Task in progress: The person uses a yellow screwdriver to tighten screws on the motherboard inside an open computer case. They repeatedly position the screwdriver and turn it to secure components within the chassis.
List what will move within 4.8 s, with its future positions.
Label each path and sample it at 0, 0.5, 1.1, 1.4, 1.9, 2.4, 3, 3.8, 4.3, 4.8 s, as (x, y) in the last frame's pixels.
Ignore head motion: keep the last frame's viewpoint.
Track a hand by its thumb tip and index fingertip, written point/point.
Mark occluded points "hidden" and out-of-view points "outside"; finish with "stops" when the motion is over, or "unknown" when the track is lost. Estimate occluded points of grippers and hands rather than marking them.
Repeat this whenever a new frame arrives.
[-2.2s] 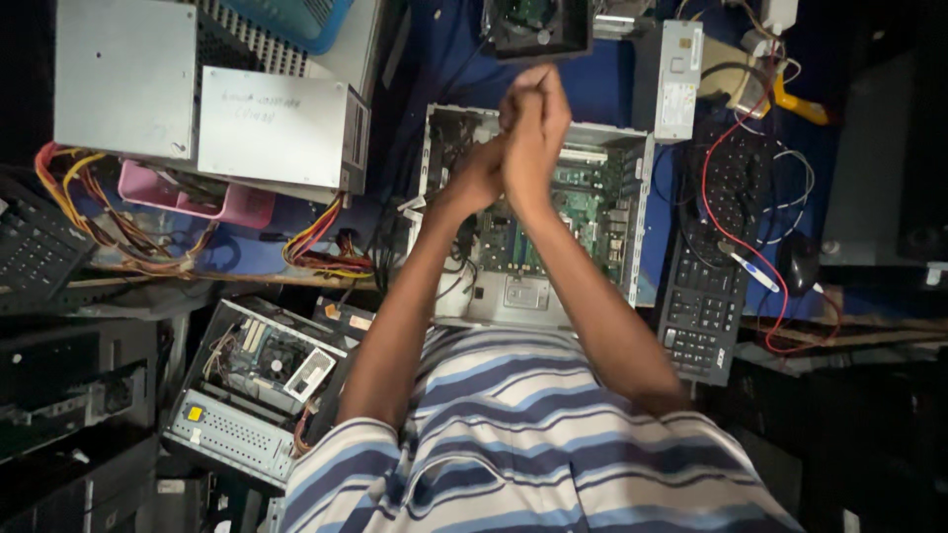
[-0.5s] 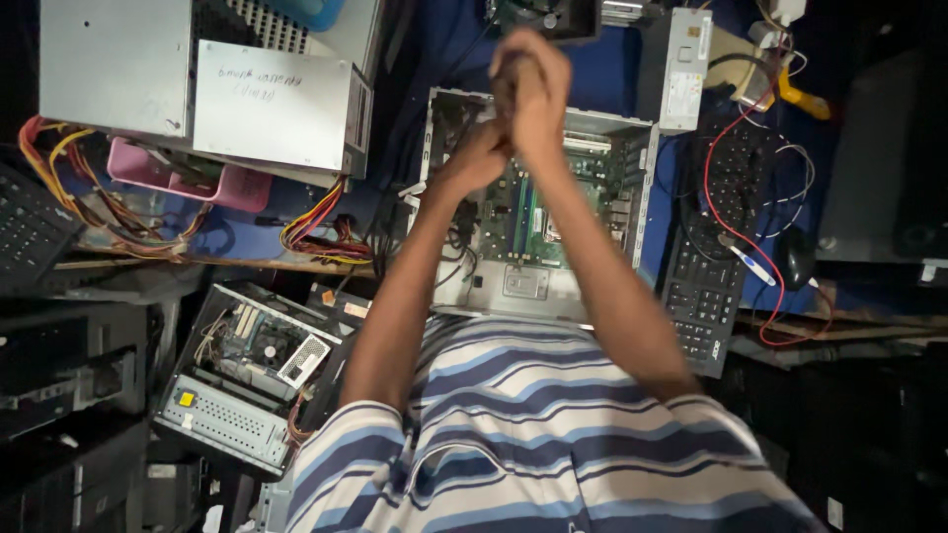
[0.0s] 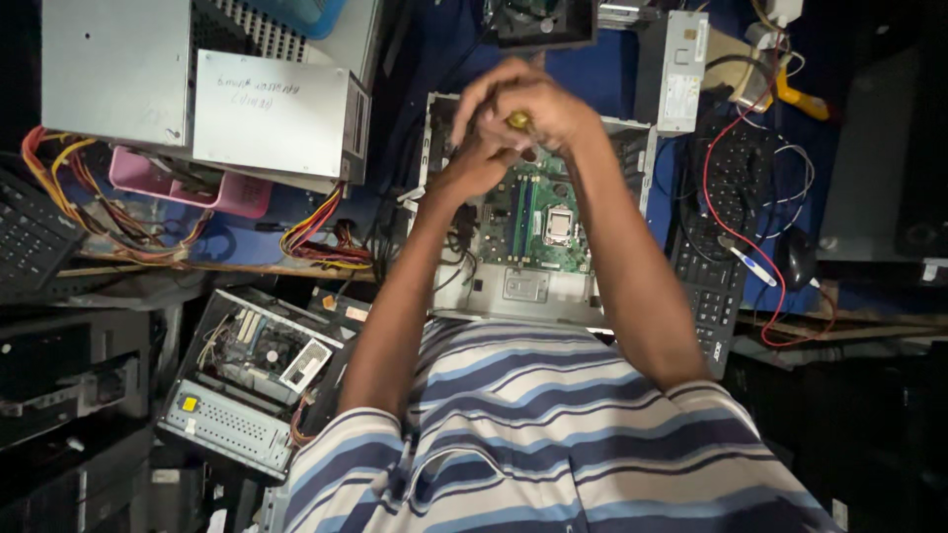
yellow screwdriver: (518, 121) (514, 123) (564, 131) (770, 247) (755, 268) (748, 272) (793, 304) (758, 335) (754, 344) (746, 339)
left hand: (525, 148)/(532, 130) (513, 154)/(518, 148) (530, 170)/(537, 151) (512, 210)/(513, 186) (486, 263)/(491, 245) (478, 265)/(482, 248) (490, 265)/(493, 248) (553, 228)/(561, 220) (532, 230)/(534, 218) (527, 235)/(529, 227)
right hand: (498, 116)/(467, 131) (514, 83)/(488, 90) (548, 96)/(551, 113) outside/(927, 296) (895, 291)/(858, 290) (860, 278)/(829, 291) outside/(914, 363) outside/(918, 432) outside/(925, 439) outside/(923, 425)

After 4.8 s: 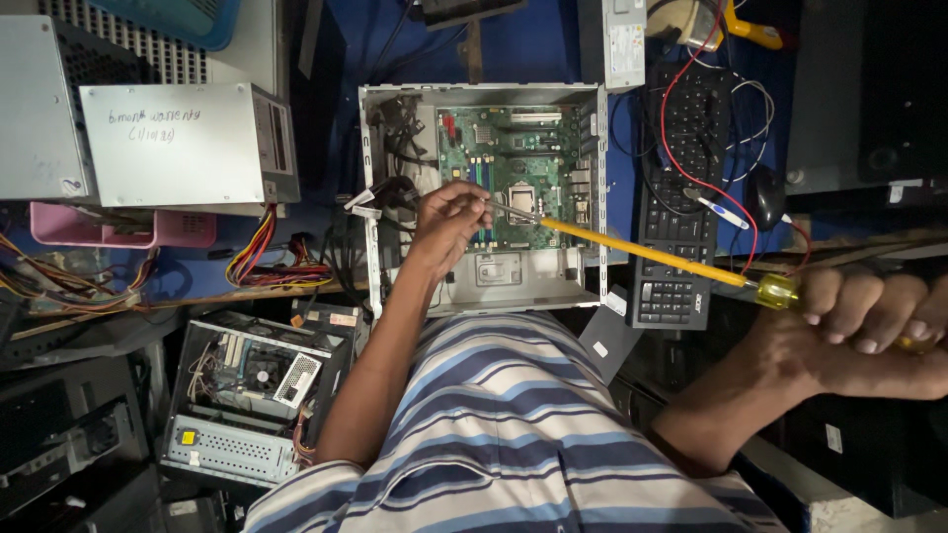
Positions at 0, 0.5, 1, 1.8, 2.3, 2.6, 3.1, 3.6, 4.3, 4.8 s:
yellow screwdriver: (718, 274) (696, 245) (683, 243) (517, 252) (453, 248) (428, 272) (419, 266) (415, 270) (415, 271) (419, 260)
left hand: (482, 205)/(482, 196) (473, 210)/(473, 203) (460, 230)/(462, 215) (419, 282)/(424, 267) (434, 263)/(434, 241) (446, 291)/(447, 276) (433, 282)/(430, 267) (434, 286)/(429, 253) (454, 312)/(453, 270) (437, 291)/(439, 264)
right hand: outside/(902, 334) (918, 255)/(868, 273) (897, 234)/(848, 262) (600, 233)/(590, 243) (474, 235)/(481, 253) (416, 279)/(425, 294) (389, 263)/(365, 259) (384, 268)/(373, 268) (407, 311)/(410, 318) (404, 292)/(396, 303)

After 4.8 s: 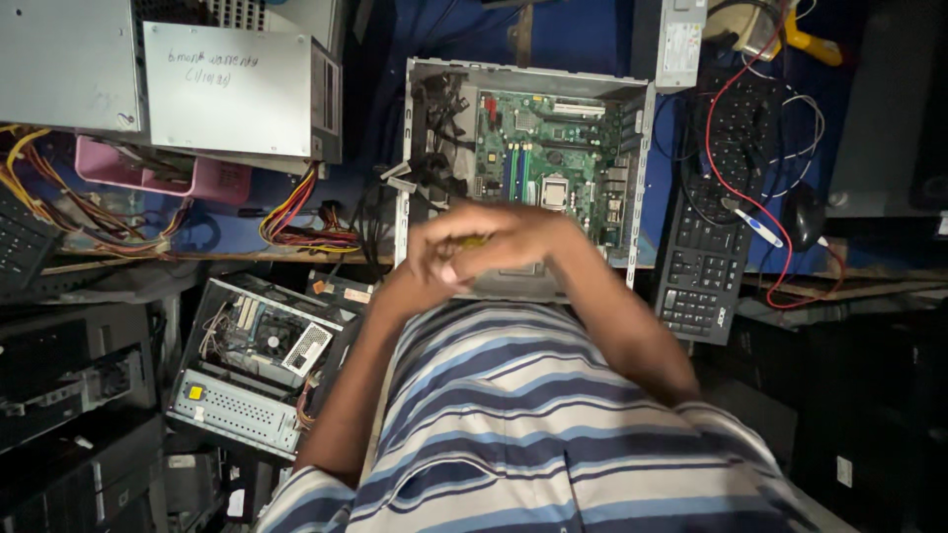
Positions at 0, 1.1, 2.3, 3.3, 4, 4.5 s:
yellow screwdriver: (464, 244) (474, 223) (453, 238) (475, 188) (478, 148) (478, 197)
left hand: (473, 279)/(477, 253) (471, 258)/(477, 241) (469, 250)/(468, 239) (468, 300)/(463, 280) (472, 296)/(456, 278) (466, 301)/(455, 285)
right hand: (452, 272)/(443, 281) (467, 217)/(460, 220) (445, 211)/(440, 229) (463, 79)/(448, 109) (468, 31)/(483, 75) (470, 118)/(453, 142)

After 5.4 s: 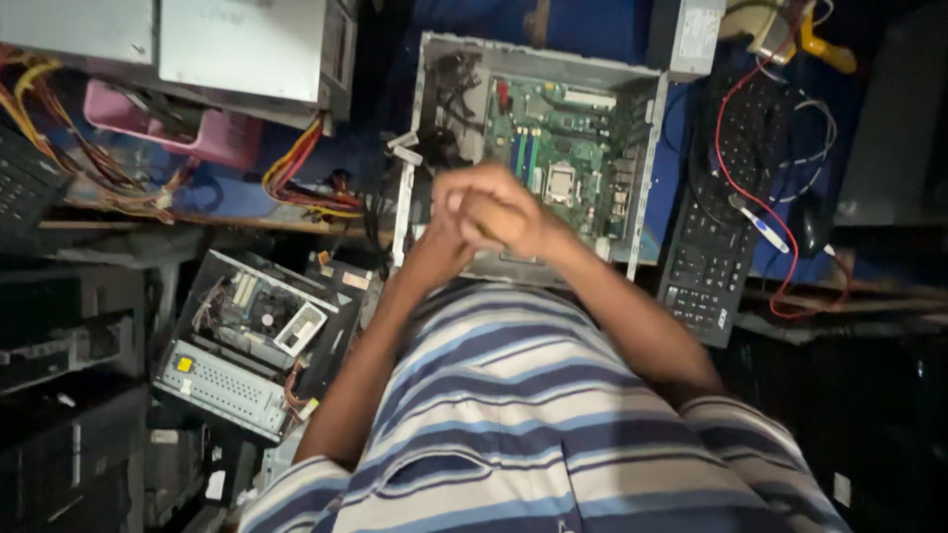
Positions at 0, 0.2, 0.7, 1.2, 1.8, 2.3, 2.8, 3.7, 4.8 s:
yellow screwdriver: (486, 230) (478, 225) (477, 229) (474, 225) (802, 240) (774, 242) (780, 248) (772, 300) (740, 288)
left hand: (483, 242)/(484, 225) (471, 239)/(477, 223) (478, 239)/(479, 230) (485, 233)/(485, 219) (477, 248)/(481, 238) (473, 248)/(477, 241) (474, 249)/(479, 240) (566, 196)/(579, 184) (502, 200)/(504, 193)
right hand: (462, 204)/(452, 228) (492, 187)/(479, 201) (468, 222)/(477, 246) (469, 202)/(492, 226) outside/(915, 289) (921, 263)/(869, 285) (936, 276)/(875, 291) outside/(930, 390) outside/(898, 365)

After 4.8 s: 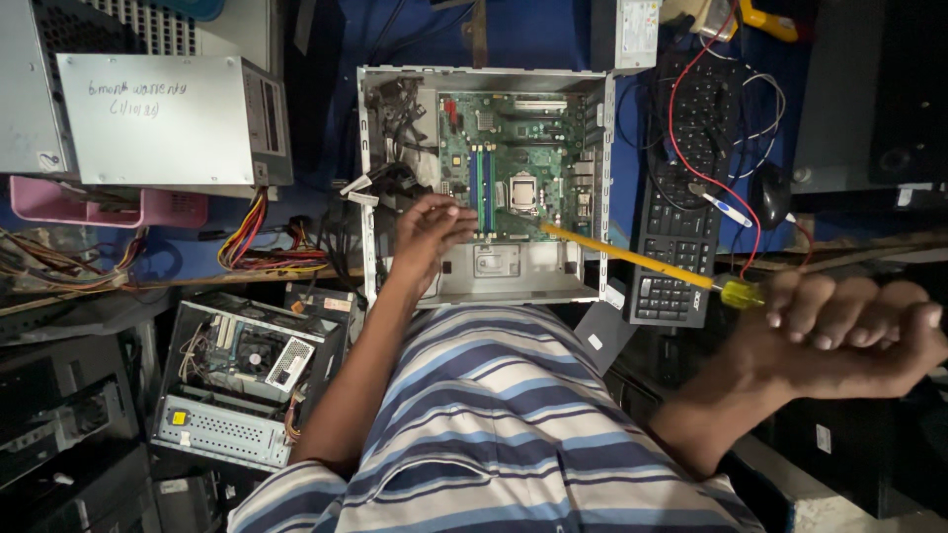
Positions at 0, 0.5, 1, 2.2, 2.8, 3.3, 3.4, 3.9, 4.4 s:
yellow screwdriver: (696, 278) (689, 284) (684, 282) (748, 113) (663, 64) (655, 70) (654, 68) (651, 65) (633, 73)
left hand: (455, 211)/(455, 203) (456, 212)/(457, 199) (459, 220)/(460, 206) (471, 248)/(476, 241) (447, 250)/(447, 243) (445, 251)/(447, 242) (445, 250)/(448, 243) (445, 248)/(446, 242) (578, 116)/(582, 85)
right hand: (930, 310)/(853, 341) (933, 327)/(850, 352) (925, 313)/(846, 341) outside/(874, 124) outside outside outside outside/(708, 9) (712, 3)/(696, 6)

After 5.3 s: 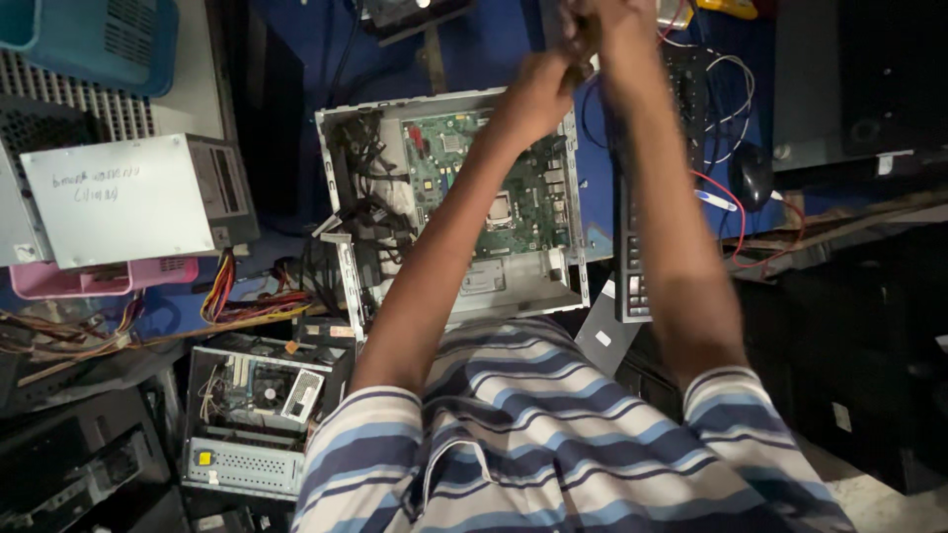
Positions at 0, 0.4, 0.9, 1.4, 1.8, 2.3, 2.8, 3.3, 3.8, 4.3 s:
yellow screwdriver: (584, 44) (577, 65) (591, 42) (597, 49) (581, 63) (576, 70) (578, 65) (577, 65) (587, 58) (591, 54)
right hand: outside/(583, 1) outside/(597, 8) (560, 12)/(557, 35) (567, 18)/(561, 39) outside outside outside/(619, 1) outside/(593, 14) outside/(570, 22) (574, 19)/(569, 39)

